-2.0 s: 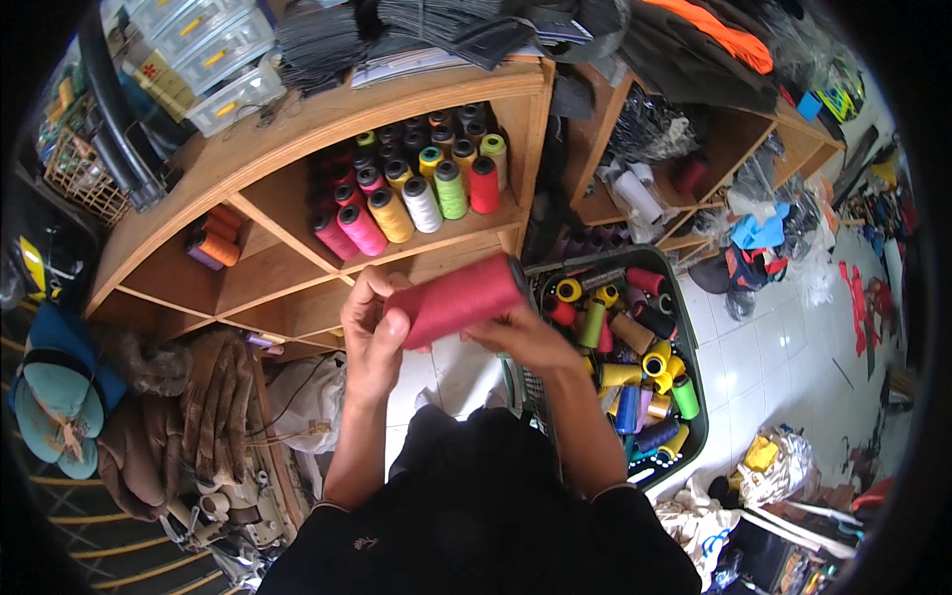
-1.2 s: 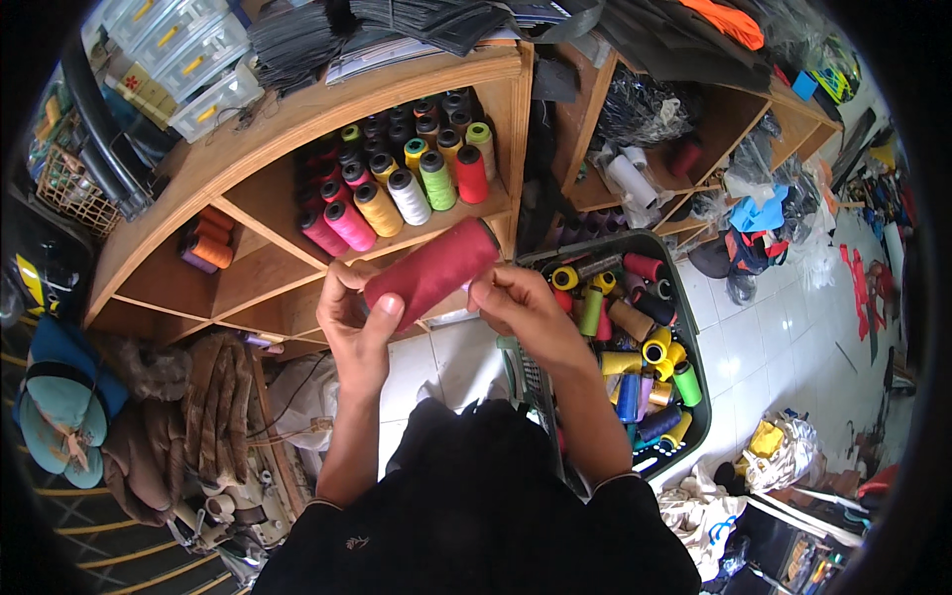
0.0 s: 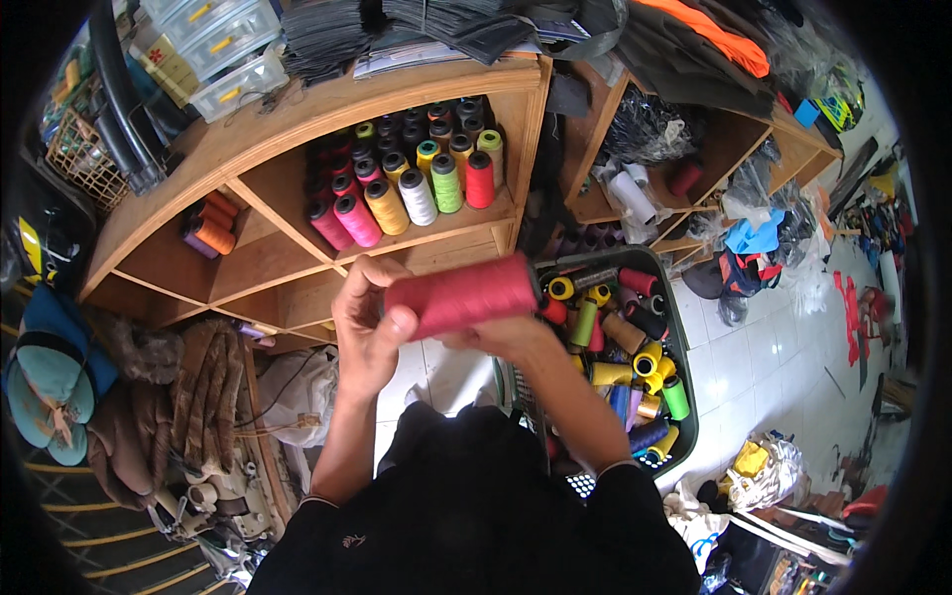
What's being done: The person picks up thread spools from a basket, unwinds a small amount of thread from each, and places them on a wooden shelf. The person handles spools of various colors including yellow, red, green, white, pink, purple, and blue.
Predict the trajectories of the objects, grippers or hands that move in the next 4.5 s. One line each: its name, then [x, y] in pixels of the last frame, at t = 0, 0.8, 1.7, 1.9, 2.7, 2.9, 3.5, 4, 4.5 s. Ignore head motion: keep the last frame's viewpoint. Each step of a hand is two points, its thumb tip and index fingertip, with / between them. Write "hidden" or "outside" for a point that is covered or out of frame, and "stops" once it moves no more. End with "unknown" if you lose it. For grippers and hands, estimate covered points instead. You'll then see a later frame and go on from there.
dark red thread spool: [461, 296] [382, 258] [295, 297] [294, 294] [245, 254] [235, 233] [223, 203] [226, 208] [223, 220]
left hand: [413, 313]/[398, 291] [393, 311]/[341, 285] [273, 306]/[312, 301] [281, 306]/[307, 302] [251, 279]/[249, 261] [249, 253]/[242, 240] [231, 211]/[232, 213] [237, 211]/[231, 218] [230, 259]/[237, 258]
right hand: [430, 317]/[428, 320] [417, 293]/[423, 307] [302, 316]/[312, 288] [294, 317]/[306, 279] [263, 272]/[269, 243] [253, 247]/[262, 221] [244, 216]/[250, 197] [247, 214]/[253, 198] [249, 235]/[256, 236]

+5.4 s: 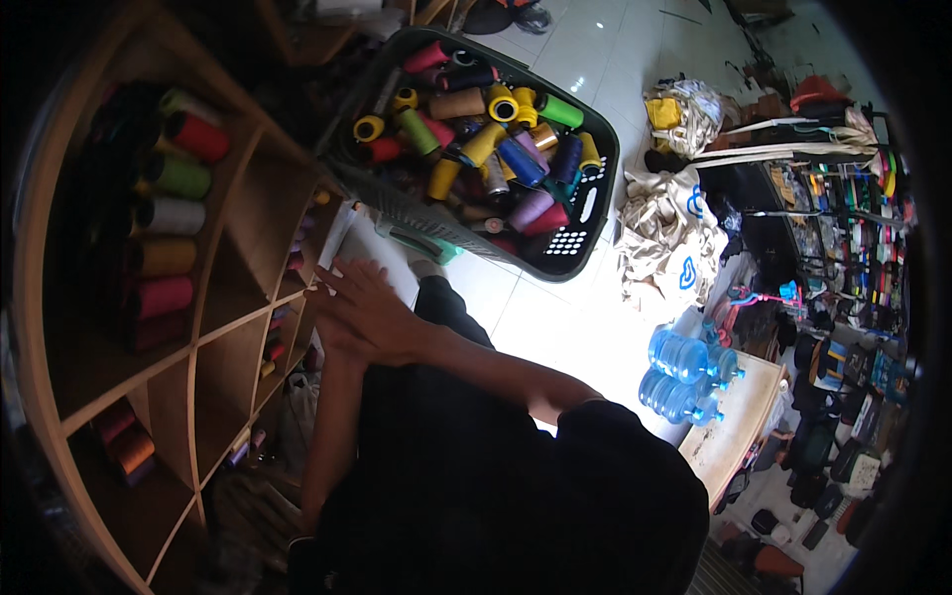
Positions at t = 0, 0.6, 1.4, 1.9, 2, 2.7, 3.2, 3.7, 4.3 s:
lime green thread spool: [418, 131] [418, 131] [418, 131] [409, 165] [408, 165] [376, 135] [269, 251] [174, 210] [210, 200]
left hand: [320, 291]/[352, 270] [318, 348]/[331, 340] [348, 294]/[355, 296] [349, 320]/[355, 320] [349, 319]/[353, 319] [370, 188]/[319, 151] [251, 297]/[209, 258] [168, 276]/[172, 264] [198, 250]/[201, 225]
right hand: [334, 336]/[316, 289] [469, 199]/[475, 178] [475, 48]/[469, 36] [403, 162]/[394, 145] [404, 163]/[395, 146] [420, 140]/[393, 93] [394, 108]/[395, 119] [404, 174]/[388, 132] [236, 206]/[242, 192]

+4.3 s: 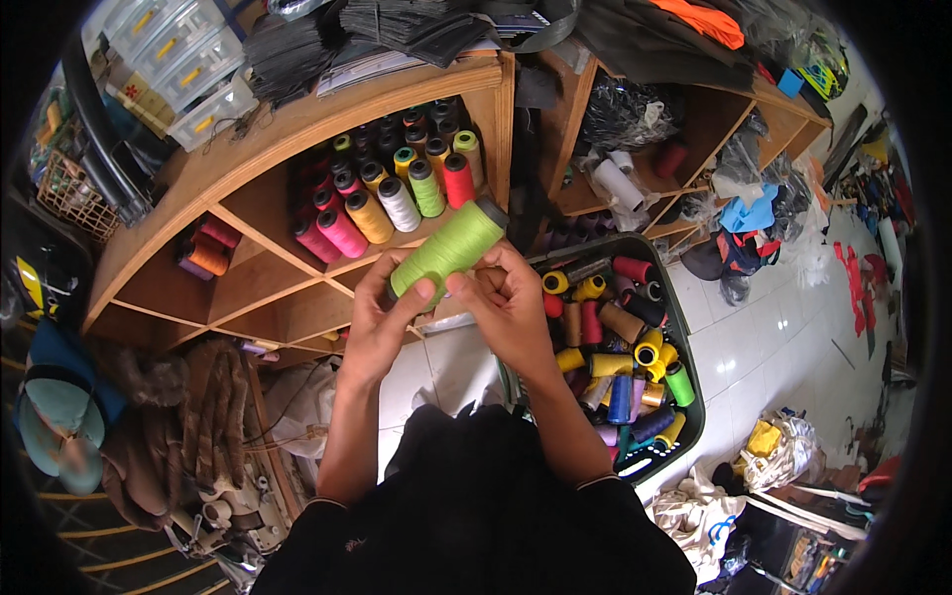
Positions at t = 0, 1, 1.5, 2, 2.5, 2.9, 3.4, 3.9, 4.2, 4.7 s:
lime green thread spool: [448, 253] [462, 337] [415, 247] [451, 332] [427, 273] [459, 340] [421, 278] [458, 353] [425, 299] [419, 303]
left hand: [415, 267]/[426, 251] [443, 334]/[439, 324] [365, 254]/[398, 267] [430, 333]/[416, 315] [383, 278]/[402, 266] [439, 340]/[450, 315] [388, 286]/[396, 269] [433, 350]/[445, 324] [379, 298]/[402, 289] [377, 297]/[423, 304]
right hand: [456, 274]/[464, 267] [458, 264]/[476, 275] [414, 317]/[425, 333] [458, 275]/[475, 281] [473, 323]/[483, 334] [472, 281]/[493, 294] [462, 304]/[463, 314] [472, 294]/[478, 305] [480, 290]/[482, 241] [441, 292]/[441, 260]

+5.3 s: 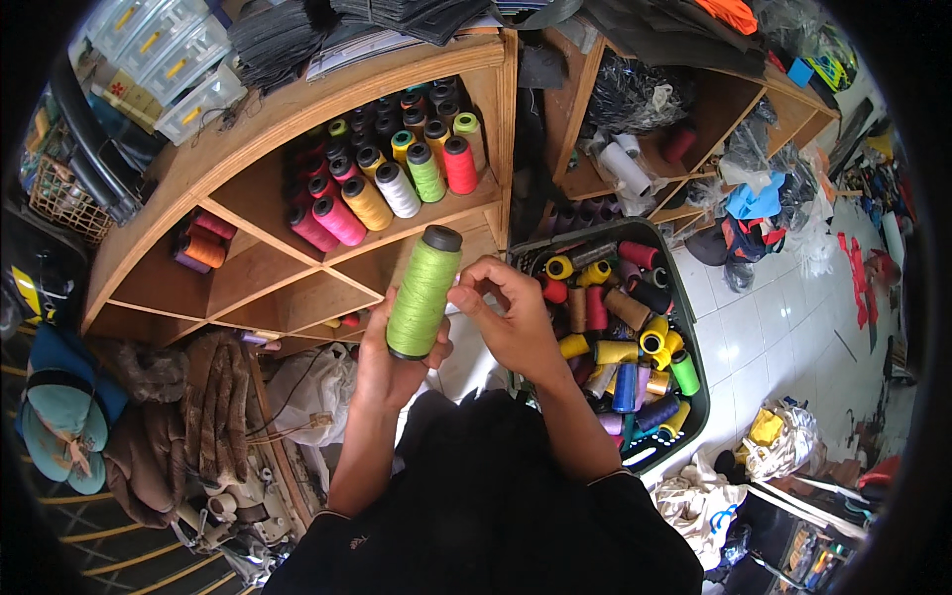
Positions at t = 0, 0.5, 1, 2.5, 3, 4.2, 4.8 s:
lime green thread spool: [424, 293] [419, 293] [440, 286] [374, 313] [304, 323] [256, 281] [223, 231]
left hand: [384, 290]/[430, 290] [396, 295]/[444, 298] [385, 289]/[436, 275] [356, 334]/[384, 322] [273, 333]/[321, 330] [264, 327]/[242, 298] [225, 265]/[224, 248]
right hand: [451, 295]/[460, 296] [533, 276]/[536, 264] [472, 306]/[481, 299] [392, 316]/[395, 294] [305, 322]/[309, 280] [251, 303]/[260, 270] [235, 247]/[237, 218]

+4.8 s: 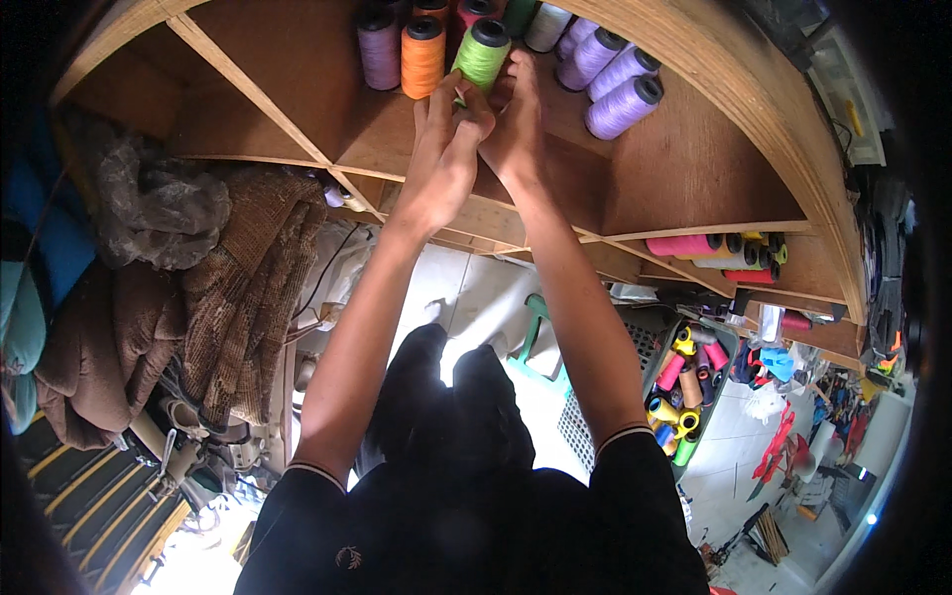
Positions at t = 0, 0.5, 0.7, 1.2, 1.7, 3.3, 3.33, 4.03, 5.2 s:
lime green thread spool: [479, 59] [471, 58] [473, 61] [379, 82] [367, 78] [528, 35] stops
left hand: [477, 122]/[459, 81] [475, 115]/[449, 83] [482, 124]/[453, 85] [382, 143]/[370, 110] [371, 128]/[360, 98] [548, 69]/[525, 52] [548, 73]/[525, 54] [541, 76]/[527, 63] [502, 40]/[516, 55]
right hand: [463, 90]/[496, 56] [451, 95]/[489, 60] [453, 97]/[492, 65] [374, 117]/[411, 87] [373, 120]/[401, 85] [523, 57]/[522, 48] [524, 59]/[523, 50] [539, 51]/[524, 44] [520, 48]/[516, 43]

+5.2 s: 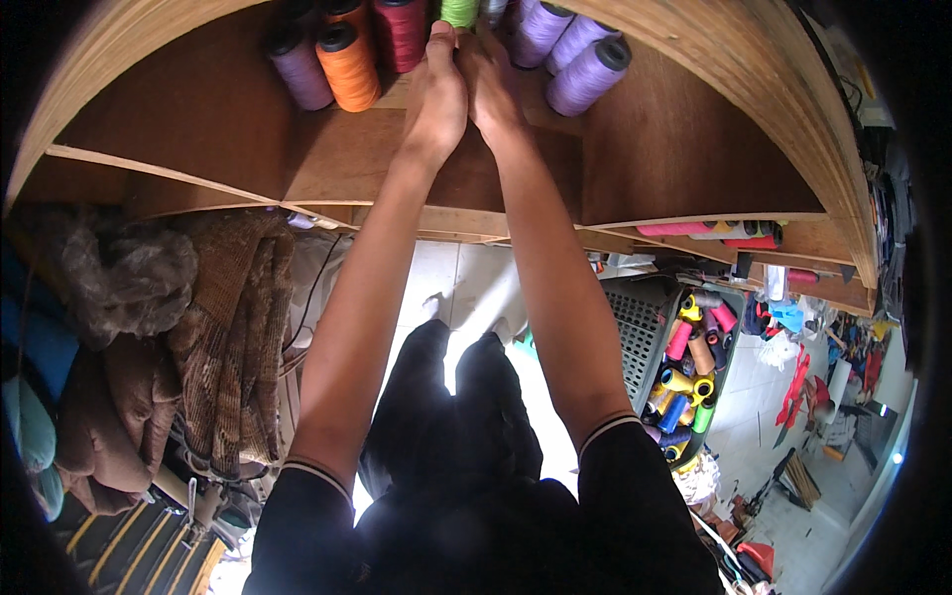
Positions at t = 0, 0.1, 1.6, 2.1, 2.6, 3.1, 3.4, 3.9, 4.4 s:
lime green thread spool: [460, 12] [464, 15] [541, 45] hidden hidden hidden hidden hidden hidden
yellow thread spool: [677, 381] [677, 381] [677, 381] [677, 381] [677, 381] [675, 385] [700, 414] [689, 427] [689, 427]
beige thread spool: hidden hidden hidden [626, 375] [626, 375] [626, 375] [626, 375] [626, 375] [602, 365]
left hand: [436, 28]/[460, 40] [445, 35]/[461, 44] [554, 379]/[563, 337] [643, 361]/[654, 379] [426, 346]/[405, 343] [415, 377]/[401, 378] [441, 370]/[426, 370] [443, 380]/[427, 375] [435, 394]/[426, 389]
right hand: [462, 31]/[459, 27] [464, 42]/[466, 22] [631, 369]/[598, 325] [615, 374]/[630, 356] [656, 385]/[667, 382] [661, 381]/[675, 381] [686, 424]/[696, 420] [671, 407]/[684, 400] [593, 370]/[595, 358]

